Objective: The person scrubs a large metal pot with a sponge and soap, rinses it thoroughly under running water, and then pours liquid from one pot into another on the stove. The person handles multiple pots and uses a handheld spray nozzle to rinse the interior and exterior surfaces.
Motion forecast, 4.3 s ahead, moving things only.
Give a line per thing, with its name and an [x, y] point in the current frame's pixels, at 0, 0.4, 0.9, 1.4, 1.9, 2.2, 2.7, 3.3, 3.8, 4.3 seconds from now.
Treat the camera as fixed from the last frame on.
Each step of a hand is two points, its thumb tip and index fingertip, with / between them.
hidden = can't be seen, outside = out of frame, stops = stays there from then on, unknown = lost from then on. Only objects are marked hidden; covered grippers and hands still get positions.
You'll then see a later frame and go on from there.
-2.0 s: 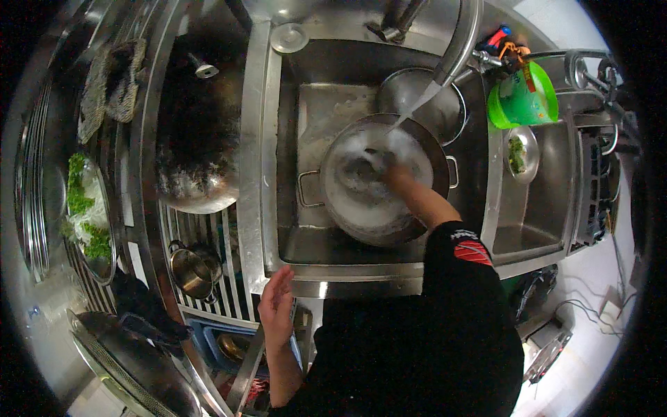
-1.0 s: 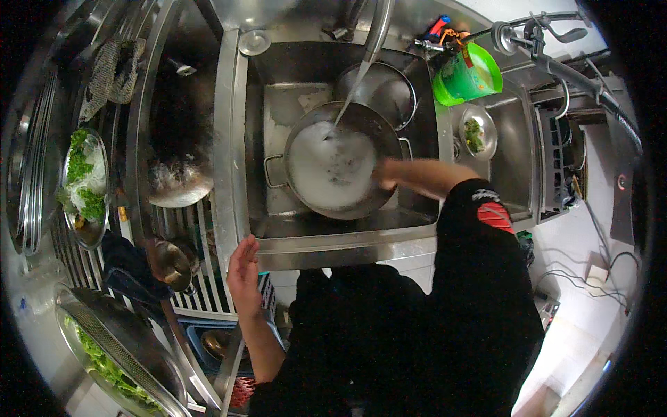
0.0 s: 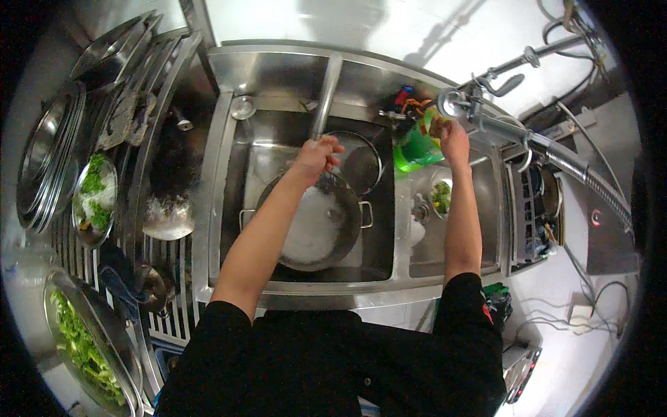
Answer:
large metal stockpot with blackened exterior: [311, 219] [311, 219] [319, 218] [302, 217] [303, 208] [293, 216] [303, 189] [308, 185] [312, 203] [311, 185]
left hand: [329, 140]/[332, 141] [250, 225]/[231, 224] [268, 218]/[260, 217] [325, 218]/[312, 211] [310, 234]/[311, 218] [315, 245]/[318, 238] [334, 274]/[332, 272] [331, 279]/[333, 275] [330, 282]/[326, 280] [350, 226]/[345, 223]
right hand: [444, 125]/[447, 120] [293, 155]/[286, 160] [345, 177]/[344, 172] [327, 225]/[327, 219] [328, 208]/[316, 209] [332, 227]/[314, 225] [347, 255]/[334, 256] [338, 263]/[326, 258] [339, 269]/[323, 260] [361, 220]/[342, 202]

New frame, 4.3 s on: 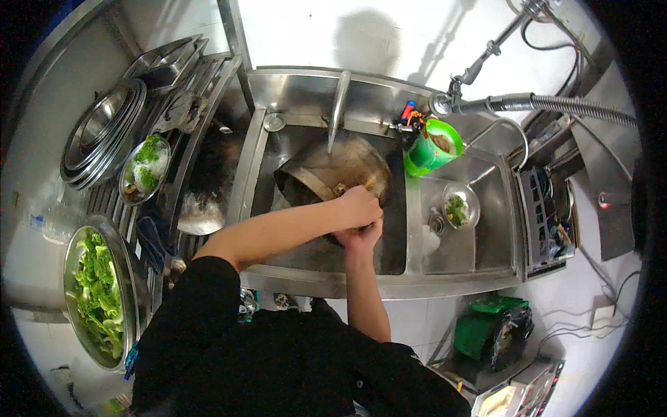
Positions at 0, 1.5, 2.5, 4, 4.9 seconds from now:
large metal stockpot with blackened exterior: [333, 182] [335, 204] [343, 198] [307, 216] [291, 211]
handheld spray nozzle on metal hose: [449, 104] [449, 104] [449, 104] [392, 178] [327, 178]
left hand: [366, 219]/[362, 216] [329, 166]/[327, 173] [329, 149]/[331, 158] [250, 178]/[253, 189] [204, 186]/[209, 191]
right hand: [376, 212]/[360, 197] [357, 148]/[352, 140] [327, 143]/[327, 151] [437, 151]/[437, 153] [372, 161]/[376, 172]

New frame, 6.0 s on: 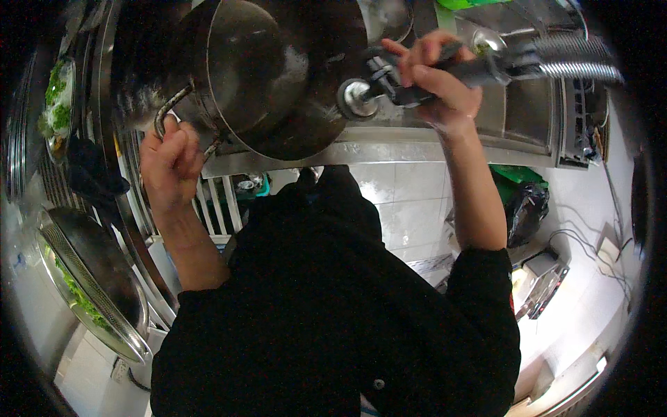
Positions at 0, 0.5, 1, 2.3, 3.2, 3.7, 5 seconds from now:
large metal stockpot with blackened exterior: [269, 73] [267, 77] [264, 73] [240, 67] [285, 53] [327, 28] [304, 90]
handheld spray nozzle on metal hose: [377, 90] [414, 49] [407, 8] [209, 62] [454, 56] [500, 23] [367, 26]
left hand: [179, 130]/[170, 138] [184, 140]/[173, 149] [146, 138]/[145, 144] [139, 158]/[136, 143] [263, 72]/[220, 79] [319, 80]/[292, 57] [336, 181]/[335, 178]
right hand: [419, 74]/[433, 56] [470, 52]/[484, 49] outside/[462, 3] outside [499, 52]/[511, 14] unknown

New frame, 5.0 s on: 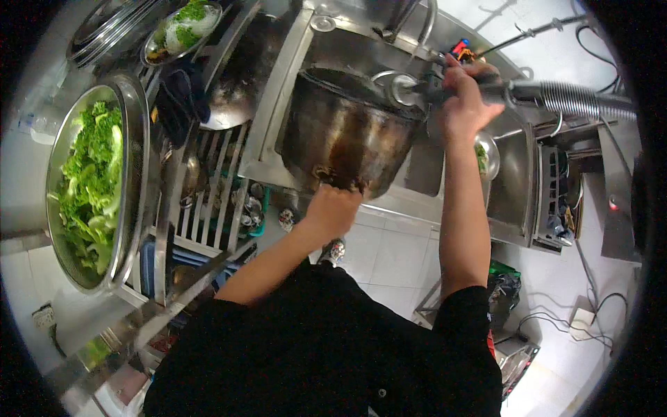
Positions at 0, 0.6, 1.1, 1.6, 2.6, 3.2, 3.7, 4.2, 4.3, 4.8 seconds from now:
large metal stockpot with blackened exterior: [349, 133] [368, 136] [369, 112] [382, 94] [374, 83] [377, 93] [379, 87] [373, 64] [376, 58] [390, 51]
handheld spray nozzle on metal hose: [415, 92] [463, 179] [449, 161] [454, 100] [422, 125] [473, 55] [499, 44] [509, 55] stops
metal faucet handle: [379, 32] [379, 32] [379, 32] [379, 32] [379, 32] [379, 32] [379, 32] [379, 32] [381, 26] [387, 11]
left hand: [351, 211]/[351, 208] [356, 139]/[334, 130] [378, 45]/[362, 49] [381, 15]/[385, 24] [347, 13]/[355, 22] [351, 28]/[359, 34] [359, 27]/[362, 31] [367, 36]/[364, 35] [368, 36]/[364, 37] [372, 32]/[365, 36]
right hand: [455, 70]/[466, 74] [477, 173]/[494, 167] [475, 165]/[483, 170] [474, 113]/[482, 121] [446, 117]/[450, 100] [493, 48]/[493, 45] [514, 40]/[518, 40] [379, 45]/[376, 51] [371, 31]/[371, 34] [362, 24]/[371, 20]

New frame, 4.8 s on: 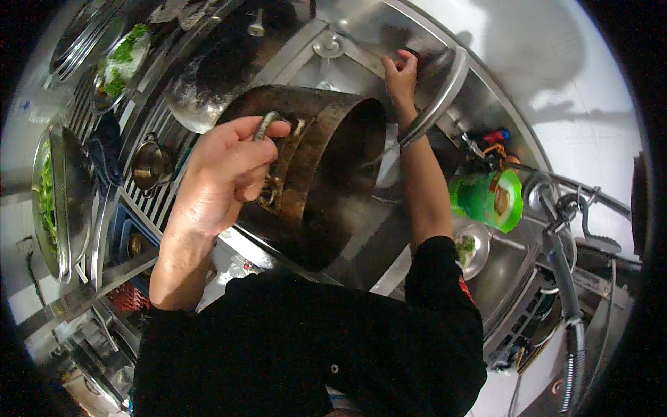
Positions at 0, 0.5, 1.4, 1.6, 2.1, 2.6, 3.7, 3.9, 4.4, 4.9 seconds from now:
large metal stockpot with blackened exterior: [302, 174] [305, 171] [317, 178] [306, 202] [252, 358] [316, 381] outside outside outside outside
metal faucet handle: [401, 63] [400, 89] hidden hidden hidden hidden hidden hidden hidden hidden
left hand: [272, 144]/[285, 131] [331, 264]/[322, 256] [292, 337]/[309, 322] [274, 352]/[290, 341] [89, 405]/[113, 399] outside outside outside outside outside

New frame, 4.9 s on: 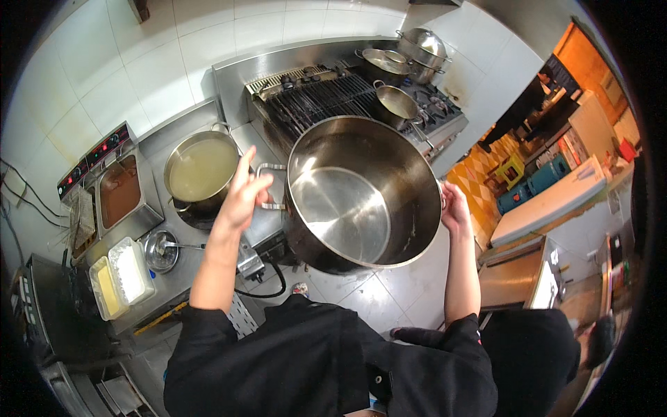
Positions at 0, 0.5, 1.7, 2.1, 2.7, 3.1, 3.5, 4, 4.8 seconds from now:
large metal stockpot with blackened exterior: [362, 195] [340, 100] stops
two-handled steel pot of broth: [203, 172] [203, 172] [203, 172] [201, 174] [201, 174] [201, 175] [202, 175] [206, 151] [272, 103]
left hand: [268, 176]/[255, 150] [274, 60]/[275, 69] [166, 248]/[171, 247] [174, 215]/[179, 217] [173, 217]/[180, 217] [169, 218]/[175, 217] [164, 215]/[169, 215] [137, 174]/[142, 180] [194, 79]/[190, 90]
right hand: [447, 183]/[443, 188] [410, 102]/[407, 107] [306, 160]/[301, 160] [224, 126]/[225, 127] [224, 128]/[226, 133] [226, 132]/[226, 136] [232, 133]/[233, 138] [265, 121]/[263, 127] [342, 112]/[331, 109]

